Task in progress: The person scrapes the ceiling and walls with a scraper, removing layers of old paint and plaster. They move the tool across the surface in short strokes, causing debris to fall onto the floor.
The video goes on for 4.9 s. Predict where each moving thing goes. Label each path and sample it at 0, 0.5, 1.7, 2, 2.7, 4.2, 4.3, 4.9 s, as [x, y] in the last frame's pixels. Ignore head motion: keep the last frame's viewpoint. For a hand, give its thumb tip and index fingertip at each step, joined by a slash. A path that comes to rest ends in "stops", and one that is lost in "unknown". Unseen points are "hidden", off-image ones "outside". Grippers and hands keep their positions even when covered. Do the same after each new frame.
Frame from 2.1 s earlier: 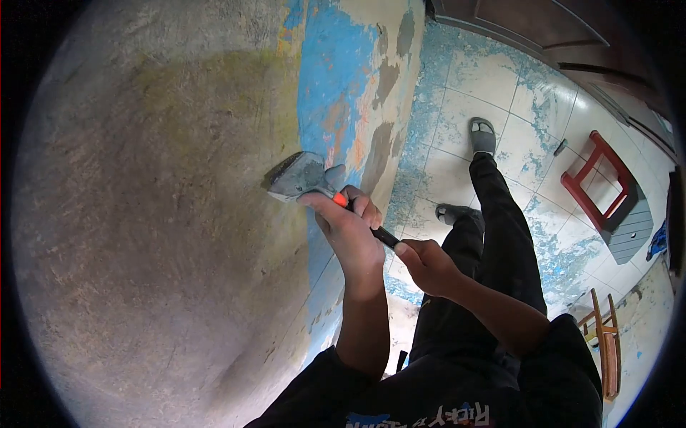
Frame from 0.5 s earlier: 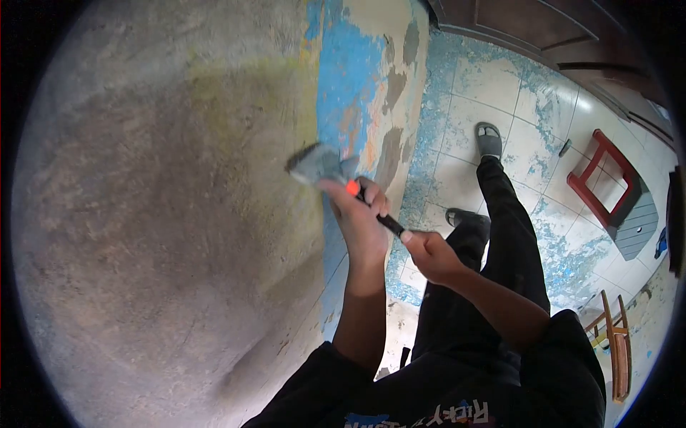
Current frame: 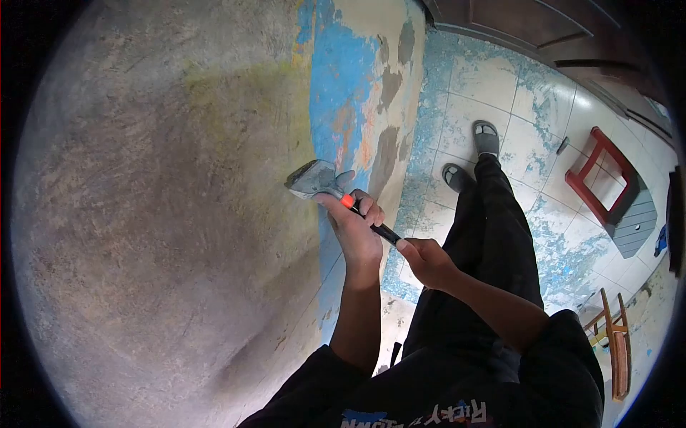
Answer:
paint scraper with black and orange handle: [371, 221] [368, 218] [368, 214] [369, 209] [369, 210] [372, 206] stops
left hand: [312, 194]/[354, 177] [313, 190]/[355, 194] [310, 186]/[355, 177] [310, 179]/[353, 168] [309, 180]/[355, 166] [313, 177]/[358, 165] [314, 176]/[357, 163] [313, 176]/[355, 160]
right hand: [400, 242]/[407, 260] [396, 241]/[408, 263] [398, 236]/[415, 263] [397, 232]/[414, 258] [400, 231]/[418, 257] stops

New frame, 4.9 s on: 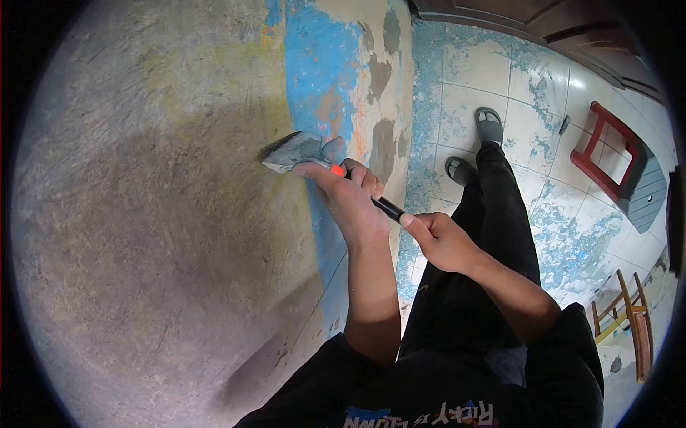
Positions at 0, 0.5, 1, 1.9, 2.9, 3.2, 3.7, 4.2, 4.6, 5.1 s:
paint scraper with black and orange handle: [367, 194] [355, 137] [363, 193] [365, 196] [367, 192] [367, 190] [367, 193] [367, 195] [366, 193] [362, 188]
left hand: [295, 165]/[343, 146] [275, 91]/[334, 79] [284, 164]/[335, 141] [287, 160]/[342, 144] [288, 157]/[341, 142] [286, 153]/[339, 138] [288, 154]/[340, 138] [287, 158]/[340, 144] [283, 157]/[338, 139] [278, 149]/[336, 130]
right hand: [402, 218]/[424, 247] [390, 170]/[408, 210] [409, 226]/[416, 233] [413, 233]/[412, 234] [415, 228]/[414, 233] [412, 229]/[411, 232] [412, 228]/[408, 232] [413, 232]/[412, 234] [414, 229]/[414, 232] [408, 227]/[409, 232]

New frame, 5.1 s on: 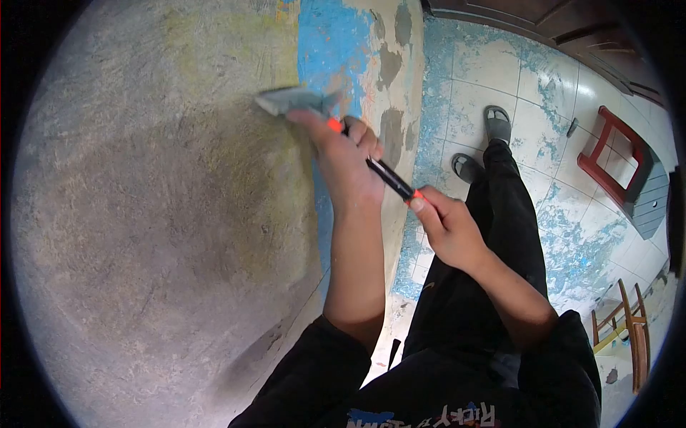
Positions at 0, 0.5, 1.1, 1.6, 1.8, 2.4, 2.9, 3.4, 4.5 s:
paint scraper with black and orange handle: [368, 159] [368, 141] [370, 172] [368, 162] [372, 178] [373, 151] [373, 163] stops
left hand: [286, 115]/[344, 101] [285, 96]/[344, 84] [289, 132]/[343, 112] [286, 119]/[343, 104] [298, 135]/[349, 120] [293, 109]/[347, 98] [291, 124]/[347, 109] [291, 116]/[345, 104] [303, 118]/[347, 111]
right hand: [413, 205]/[414, 211] [414, 190]/[413, 196] [415, 214]/[416, 218] [413, 206]/[411, 211] [414, 217]/[414, 226] [416, 200]/[419, 211] [421, 206]/[425, 213] [415, 203]/[419, 214] [414, 201]/[418, 209]

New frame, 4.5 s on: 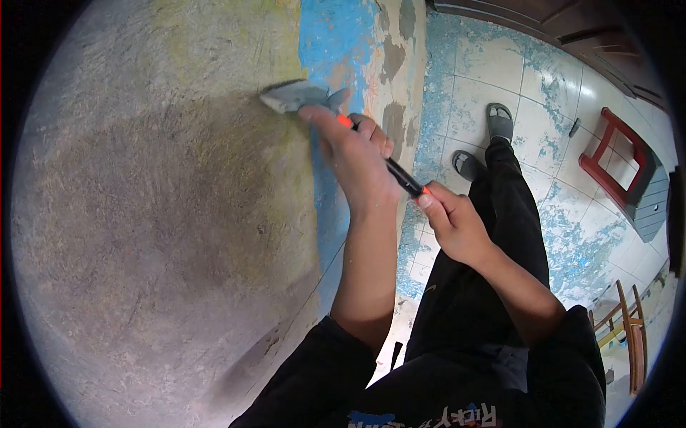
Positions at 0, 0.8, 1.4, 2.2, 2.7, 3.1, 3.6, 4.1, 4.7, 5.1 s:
paint scraper with black and orange handle: [378, 155] [379, 147] [382, 156] [382, 142] [382, 160] [382, 138] [381, 146] [377, 119] [379, 133] [378, 127]
left hand: [303, 108]/[352, 102] [305, 109]/[350, 116] [306, 117]/[349, 130] [302, 103]/[349, 106] [305, 121]/[351, 121] [305, 101]/[351, 99] [306, 100]/[349, 103] [299, 71]/[344, 68] [297, 85]/[350, 74] [296, 80]/[349, 73]
right hand: [421, 200]/[424, 209] [416, 189]/[419, 196] [420, 196]/[423, 203] [426, 184]/[430, 190] [423, 197]/[427, 203] [424, 181]/[428, 190] [421, 185]/[424, 198] [419, 171]/[423, 187] [425, 177]/[432, 193] [424, 175]/[430, 191]

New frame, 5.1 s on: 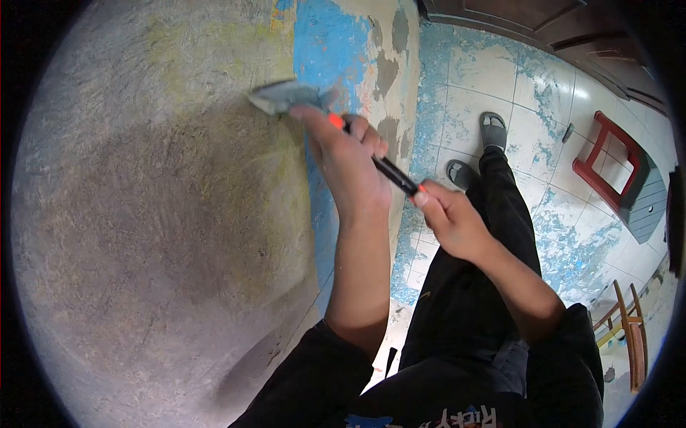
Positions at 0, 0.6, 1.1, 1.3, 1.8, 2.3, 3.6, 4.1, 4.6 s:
paint scraper with black and orange handle: [371, 154] [369, 149] [371, 148] [370, 163] [369, 128] [369, 123] [370, 135] [369, 114] [370, 102]
left hand: [291, 111]/[342, 101] [288, 101]/[340, 93] [291, 103]/[339, 93] [293, 115]/[341, 105] [290, 71]/[339, 67] [285, 69]/[338, 63] [289, 78]/[342, 73] [289, 57]/[343, 53] [287, 46]/[344, 42]
right hand: [415, 197]/[422, 211] [412, 194]/[417, 210] [412, 191]/[417, 207] [410, 202]/[414, 220] [413, 176]/[412, 196] [415, 170]/[414, 191] [415, 179]/[418, 203] [414, 163]/[417, 190] [416, 153]/[421, 182]

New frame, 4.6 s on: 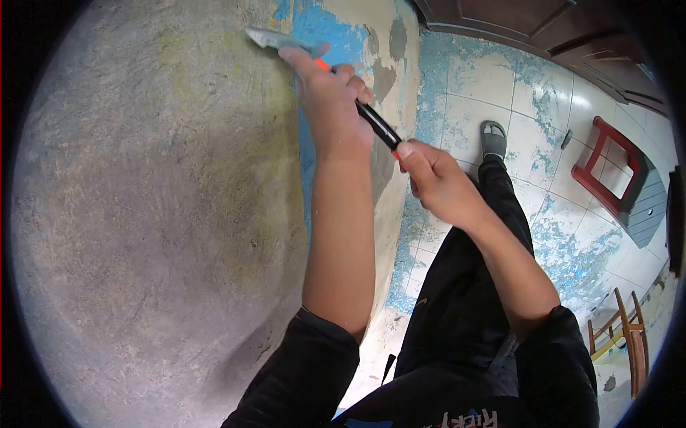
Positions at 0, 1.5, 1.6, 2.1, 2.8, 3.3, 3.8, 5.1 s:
paint scraper with black and orange handle: [356, 103] [373, 101] [383, 97] [369, 98] [370, 90] [375, 81] [375, 83] [395, 193]
left hand: [281, 53]/[334, 49] [316, 56]/[350, 49] [333, 50]/[362, 48] [325, 40]/[347, 38] [324, 34]/[342, 37] [326, 28]/[343, 33] [327, 30]/[344, 38] [344, 150]/[382, 143]
right hand: [401, 151]/[407, 180] [419, 151]/[419, 155] [423, 152]/[425, 149] [413, 136]/[383, 166] [419, 127]/[393, 162] [425, 118]/[399, 152] [427, 120]/[402, 155] [441, 238]/[433, 239]

